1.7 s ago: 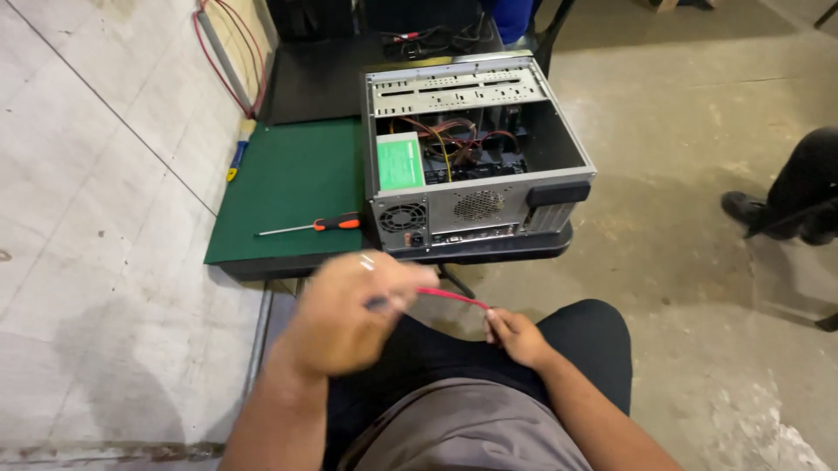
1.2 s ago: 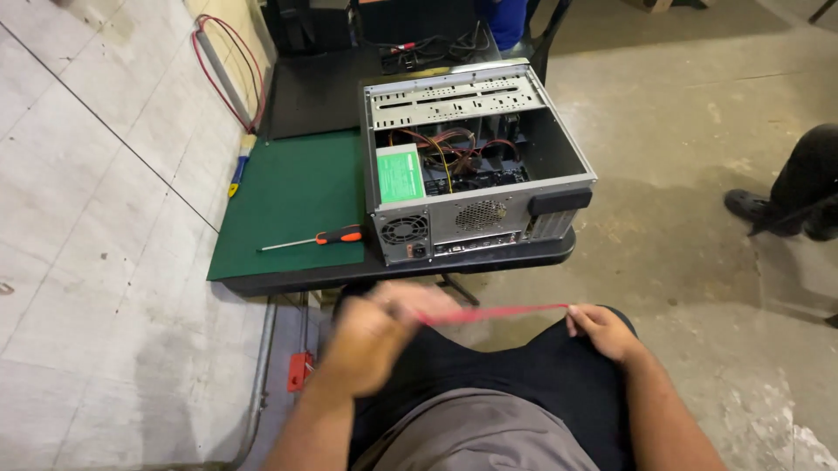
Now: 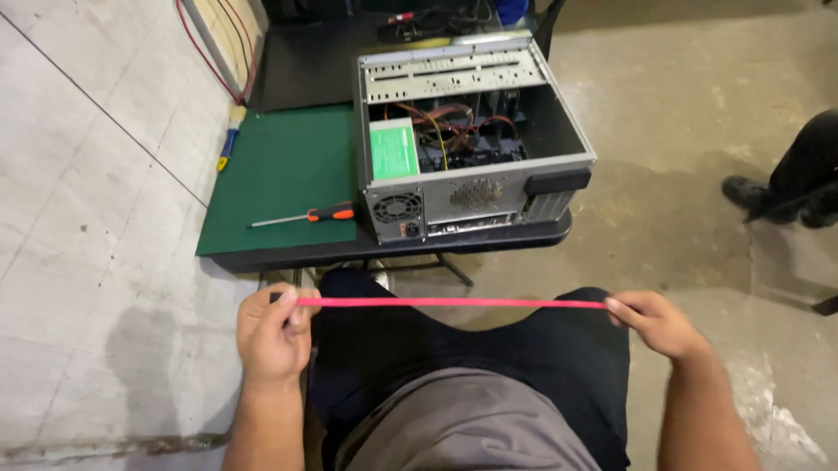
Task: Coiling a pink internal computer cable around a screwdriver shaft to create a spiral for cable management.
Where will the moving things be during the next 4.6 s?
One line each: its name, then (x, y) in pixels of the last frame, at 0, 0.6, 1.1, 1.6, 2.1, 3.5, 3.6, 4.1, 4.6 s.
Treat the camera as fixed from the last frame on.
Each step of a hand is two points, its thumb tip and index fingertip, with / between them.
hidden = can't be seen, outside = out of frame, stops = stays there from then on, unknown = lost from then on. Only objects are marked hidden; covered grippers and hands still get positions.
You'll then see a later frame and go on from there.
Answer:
pink SATA cable: (443, 302) (423, 271) (389, 281) (182, 318) (327, 359) (470, 306) (472, 297) (389, 349) (392, 354)
orange and black screwdriver: (305, 218) (305, 218) (305, 218) (305, 218) (292, 214) (511, 297) (502, 293) (484, 310) (474, 308)
left hand: (293, 293)/(295, 322) (285, 245)/(299, 251) (322, 255)/(362, 258) (196, 304)/(246, 278) (343, 350)/(349, 372) (463, 309)/(476, 304) (463, 305)/(475, 304) (468, 317)/(470, 332) (472, 320)/(470, 327)
right hand: (607, 299)/(624, 326) (573, 287)/(572, 316) (518, 316)/(517, 332) (461, 330)/(470, 329) (292, 243)/(300, 241) (515, 289)/(499, 288) (507, 290)/(494, 290) (497, 297)/(472, 302) (475, 294)/(471, 297)

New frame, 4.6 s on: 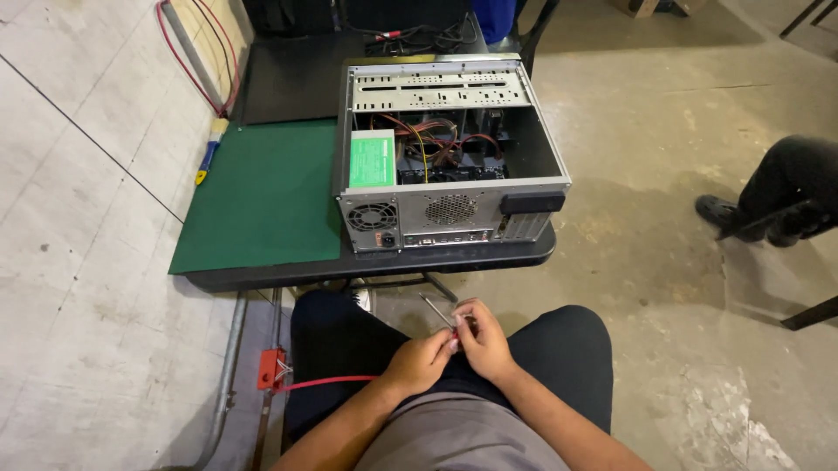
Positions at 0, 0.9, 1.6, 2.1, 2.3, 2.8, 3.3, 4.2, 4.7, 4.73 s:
pink SATA cable: (373, 378) (374, 380) (392, 368) (383, 367) (388, 361) stops
orange and black screwdriver: (457, 330) (462, 335) (488, 330) (497, 317) (491, 323) (463, 343) (464, 346) (463, 344) (485, 326) (485, 325)
left hand: (455, 343)/(453, 349) (460, 344)/(453, 364) (470, 346)/(460, 366) (458, 348)/(445, 360) (460, 345)/(449, 359) (462, 351)/(454, 368) (463, 355)/(453, 369) (459, 353)/(446, 370) stops
right hand: (458, 316)/(454, 318) (462, 328)/(463, 346) (489, 321)/(489, 340) (502, 307)/(492, 321) (508, 309)/(484, 325) (468, 339)/(465, 365) (466, 341)/(480, 371) (467, 339)/(476, 366) (482, 324)/(494, 354) (482, 324)/(495, 354)

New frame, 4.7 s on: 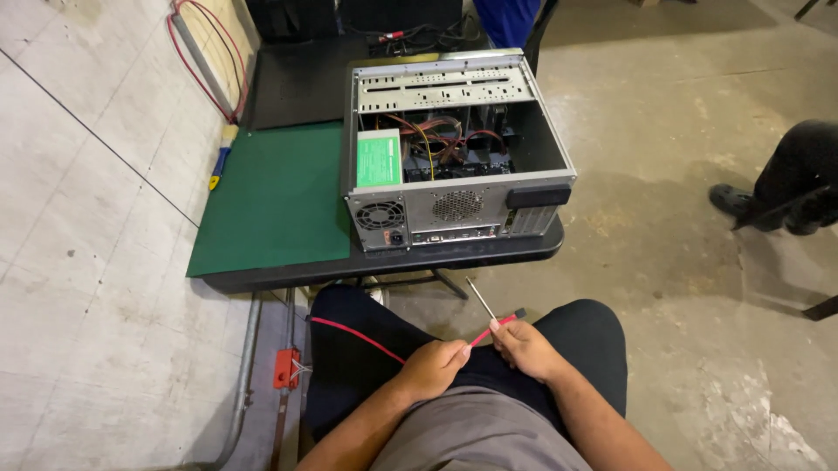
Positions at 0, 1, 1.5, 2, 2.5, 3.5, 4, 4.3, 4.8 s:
pink SATA cable: (403, 361) (402, 359) (407, 359) (404, 356) (468, 342) (403, 355) (466, 346) stops
orange and black screwdriver: (495, 321) (494, 320) (473, 336) (483, 326) (496, 319) (474, 337) (483, 323) (473, 331) (468, 334)
right hand: (492, 320)/(506, 349) (497, 314)/(501, 345) (470, 335)/(461, 363) (478, 329)/(480, 346) (491, 317)/(502, 341) (481, 343)/(480, 362) (487, 326)/(489, 351) (479, 339)/(479, 358) (470, 343)/(475, 358)

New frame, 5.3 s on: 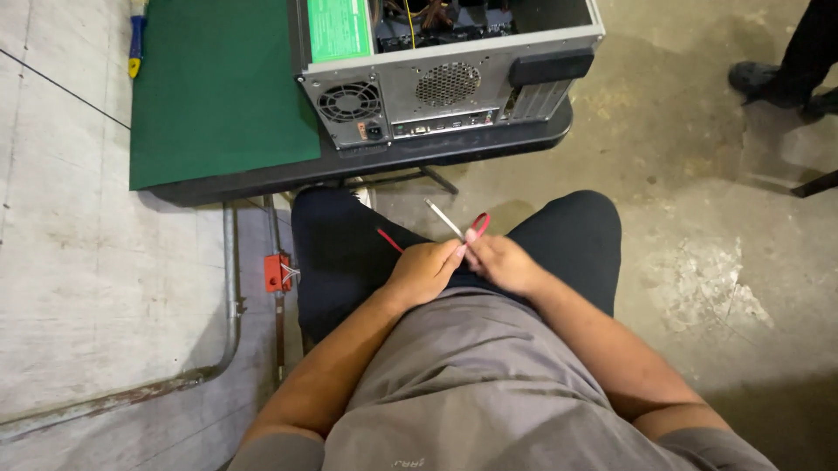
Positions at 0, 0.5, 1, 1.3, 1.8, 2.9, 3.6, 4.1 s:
pink SATA cable: (465, 242) (465, 240) (467, 238) (469, 231) (468, 237) (467, 236) (467, 235) (472, 221)
orange and black screwdriver: (462, 237) (470, 225) (486, 213) (463, 233) (472, 225) (488, 212) (485, 216) (458, 228)
left hand: (462, 249)/(451, 264) (458, 245)/(447, 263) (458, 244)/(448, 261) (455, 244)/(446, 261) (457, 243)/(447, 262) (455, 244)/(446, 261) (451, 244)/(453, 258) (449, 236)/(453, 253)
right hand: (465, 240)/(468, 265) (473, 228)/(474, 255) (487, 218)/(485, 241) (466, 228)/(467, 260) (480, 229)/(476, 256) (488, 209)/(486, 237) (484, 217)/(486, 240) (458, 237)/(461, 257)

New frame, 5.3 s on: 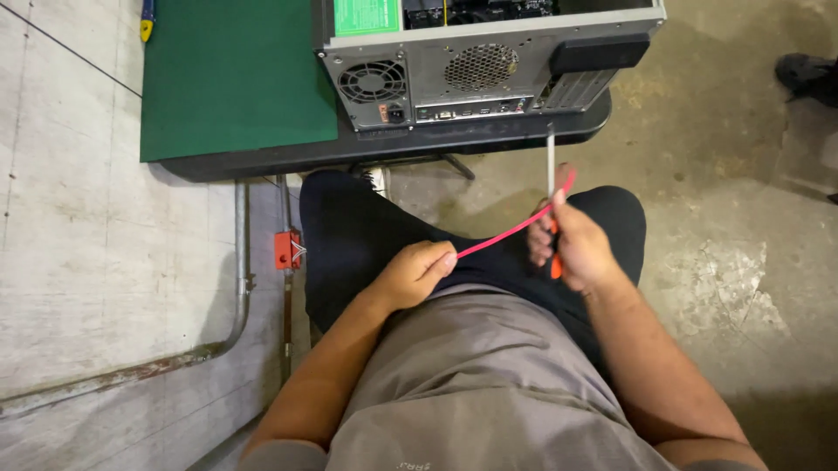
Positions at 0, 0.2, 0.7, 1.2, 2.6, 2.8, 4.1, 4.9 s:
pink SATA cable: (498, 238) (505, 231) (505, 229) (496, 233) (513, 207) (488, 228) (474, 255) (480, 204)
orange and black screwdriver: (553, 204) (582, 194) (613, 175) (673, 159) (523, 201) (500, 221) (553, 210) (537, 190)
left hand: (456, 255)/(447, 272) (435, 254)/(421, 272) (385, 274)/(371, 297) (329, 297)/(319, 323) (510, 203)/(522, 217) (493, 229)/(488, 246) (468, 260)/(459, 278) (470, 214)/(479, 236)
right hand: (556, 191)/(545, 228) (588, 181)/(572, 219) (620, 166)/(603, 206) (684, 143)/(664, 183) (515, 200)/(532, 227) (500, 218)/(512, 248) (559, 196)/(556, 248) (530, 187)/(532, 225)

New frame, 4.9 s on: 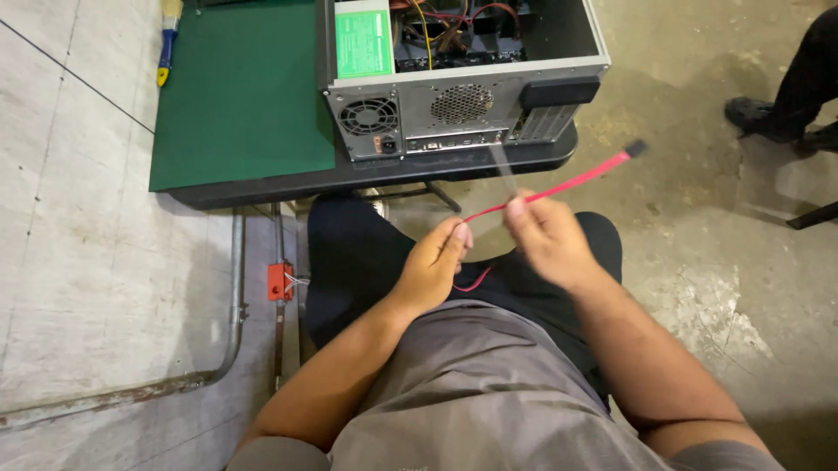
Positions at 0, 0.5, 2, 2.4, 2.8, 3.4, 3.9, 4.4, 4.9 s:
pink SATA cable: (467, 220) (491, 237) (503, 233) (540, 225) (530, 226) (493, 245) (482, 234) (556, 201) (632, 240)
orange and black screwdriver: (517, 205) (486, 238) (491, 234) (481, 235) (516, 232) (518, 229) (604, 183) (519, 211) (472, 233)
left hand: (459, 228)/(469, 249) (478, 244)/(469, 269) (475, 250)/(474, 273) (474, 241)/(475, 271) (462, 254)/(451, 286) (458, 255)/(442, 288) (428, 252)/(417, 291) (458, 250)/(464, 260) (467, 242)/(462, 276)
right hand: (511, 202)/(515, 237) (479, 236)/(496, 265) (478, 230)/(491, 268) (470, 231)/(477, 263) (514, 224)/(526, 267) (513, 228)/(523, 255) (607, 168)/(591, 218) (516, 211)/(518, 242) (464, 230)/(478, 259)

